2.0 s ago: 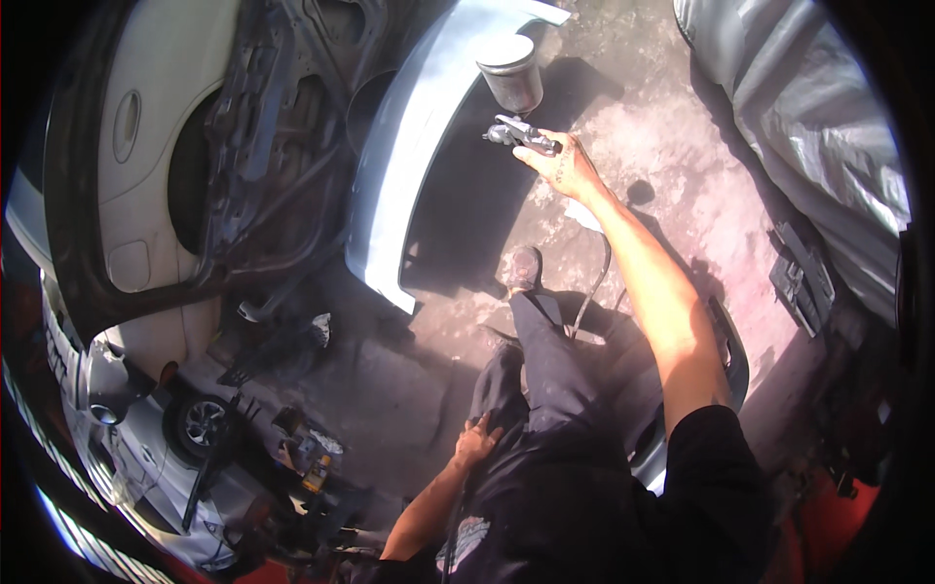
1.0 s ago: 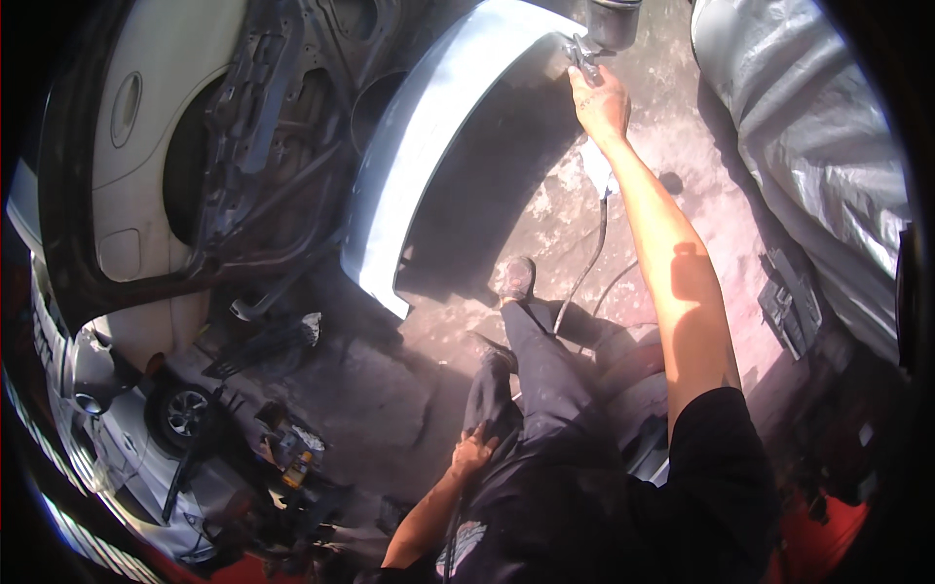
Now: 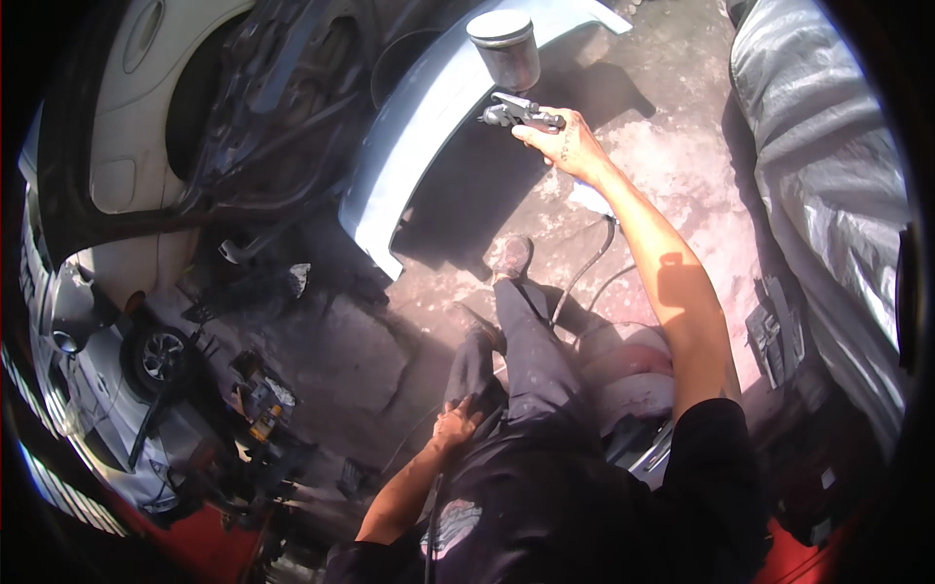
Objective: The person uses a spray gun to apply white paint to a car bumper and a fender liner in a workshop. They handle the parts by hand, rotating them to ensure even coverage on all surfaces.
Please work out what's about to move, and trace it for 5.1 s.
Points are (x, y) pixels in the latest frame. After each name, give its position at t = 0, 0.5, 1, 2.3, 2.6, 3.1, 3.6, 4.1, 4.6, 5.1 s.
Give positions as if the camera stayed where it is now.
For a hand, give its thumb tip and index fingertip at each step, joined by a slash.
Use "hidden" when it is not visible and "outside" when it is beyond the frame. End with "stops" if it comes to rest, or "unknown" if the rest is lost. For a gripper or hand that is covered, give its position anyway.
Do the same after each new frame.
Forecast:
metal spray gun with paint cup: (516, 93) (604, 31) (435, 195) (428, 200) (382, 249) (391, 261) (410, 319) (407, 337) (350, 313) (320, 287)
left hand: (482, 416)/(468, 395) (486, 416)/(474, 393) (484, 416)/(473, 394) (484, 423)/(472, 404) (488, 423)/(477, 406) (483, 420)/(472, 404) (437, 423)/(428, 404) (411, 442)/(404, 421) stops
right hand: (517, 131)/(528, 135) (584, 53)/(599, 56) (453, 230)/(466, 221) (436, 238)/(446, 224) (412, 271)/(414, 257) (419, 281)/(422, 267) (422, 347)/(425, 335) (396, 356)/(407, 350) (343, 327)/(357, 325) (322, 305)/(333, 299)

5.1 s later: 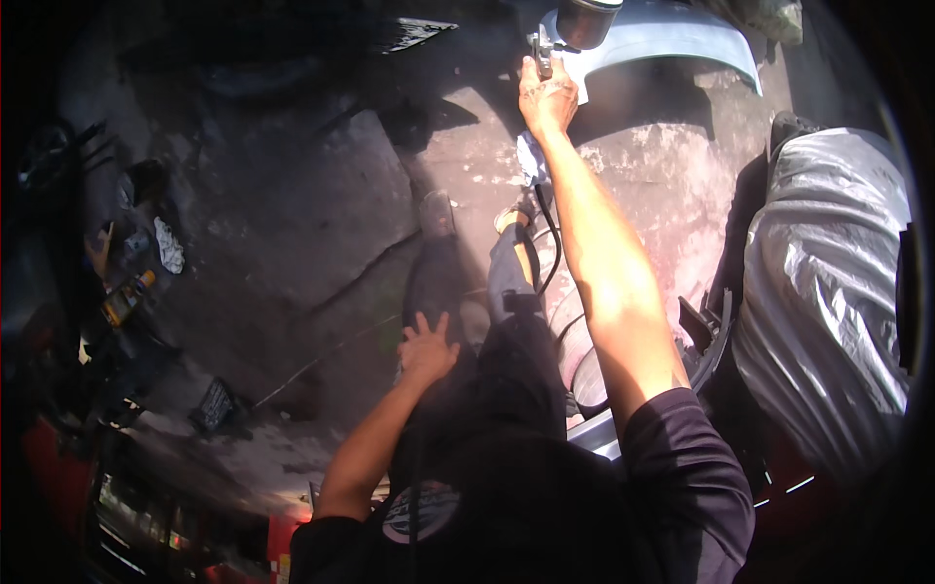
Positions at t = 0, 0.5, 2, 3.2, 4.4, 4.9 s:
metal spray gun with paint cup: (561, 41) (562, 100) (747, 101) (671, 66) (795, 150) (793, 147)
left hand: (456, 348)/(441, 313) (453, 349)/(440, 313) (539, 313)/(522, 297) (599, 277)/(571, 252) (656, 247)/(631, 221) (681, 206)/(661, 182)
right hand: (527, 59)/(537, 67) (530, 118)/(539, 124) (736, 109)/(731, 114) (676, 96)/(669, 92) (787, 140)/(780, 146) (785, 141)/(780, 147)

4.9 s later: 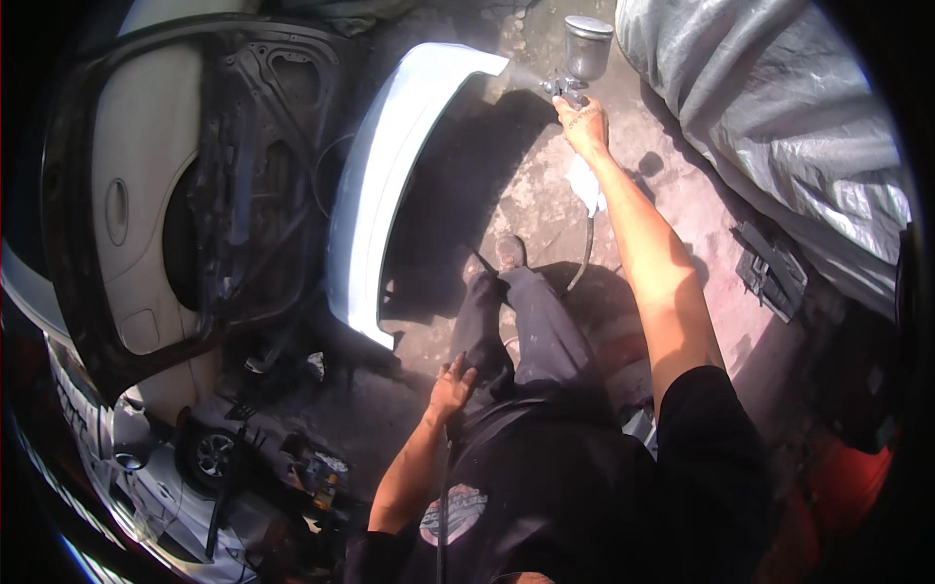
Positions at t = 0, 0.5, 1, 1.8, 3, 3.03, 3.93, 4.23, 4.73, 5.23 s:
metal spray gun with paint cup: (577, 77) (524, 14) (531, 3) outside outside outside (424, 78) (423, 113) (456, 84) (421, 178)
left hand: (474, 373)/(462, 353) (493, 344)/(477, 331) (574, 328)/(545, 316) (603, 325)/(573, 314) (609, 318)/(580, 308) (609, 319)/(580, 308) (603, 320)/(578, 309) (608, 322)/(580, 314) (570, 336)/(549, 327) (564, 348)/(544, 337)
right hand: (555, 97)/(564, 108) (517, 33)/(532, 48) (533, 18)/(536, 26) outside/(490, 4) (453, 10)/(460, 10) (452, 15)/(458, 14) (444, 103)/(453, 100) (448, 137)/(454, 131) (462, 121)/(474, 115) (440, 208)/(447, 193)

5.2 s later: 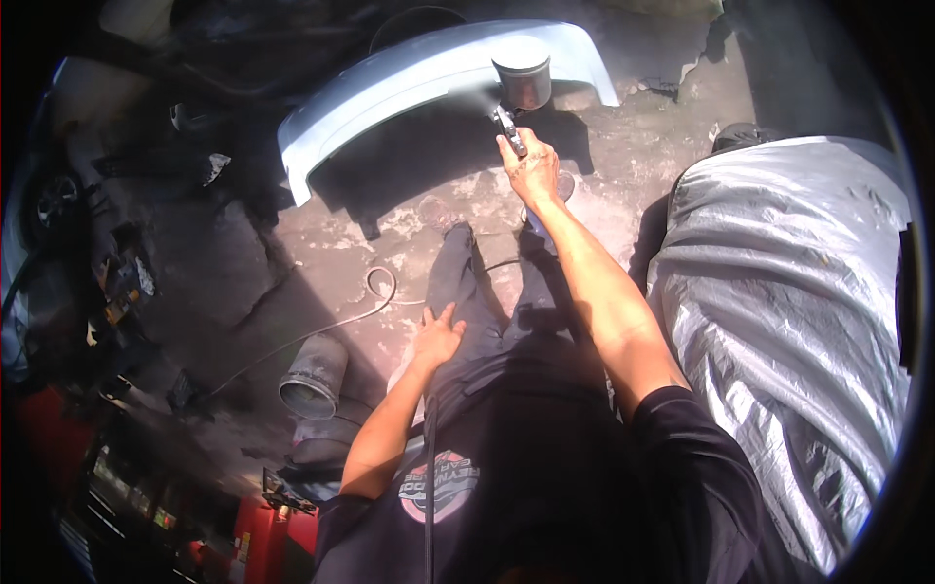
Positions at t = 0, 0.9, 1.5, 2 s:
metal spray gun with paint cup: (514, 107) (399, 150) (409, 143) (595, 113)
right hand: (502, 139)/(515, 136) (412, 186)/(422, 174) (421, 178)/(437, 169) (556, 136)/(571, 132)

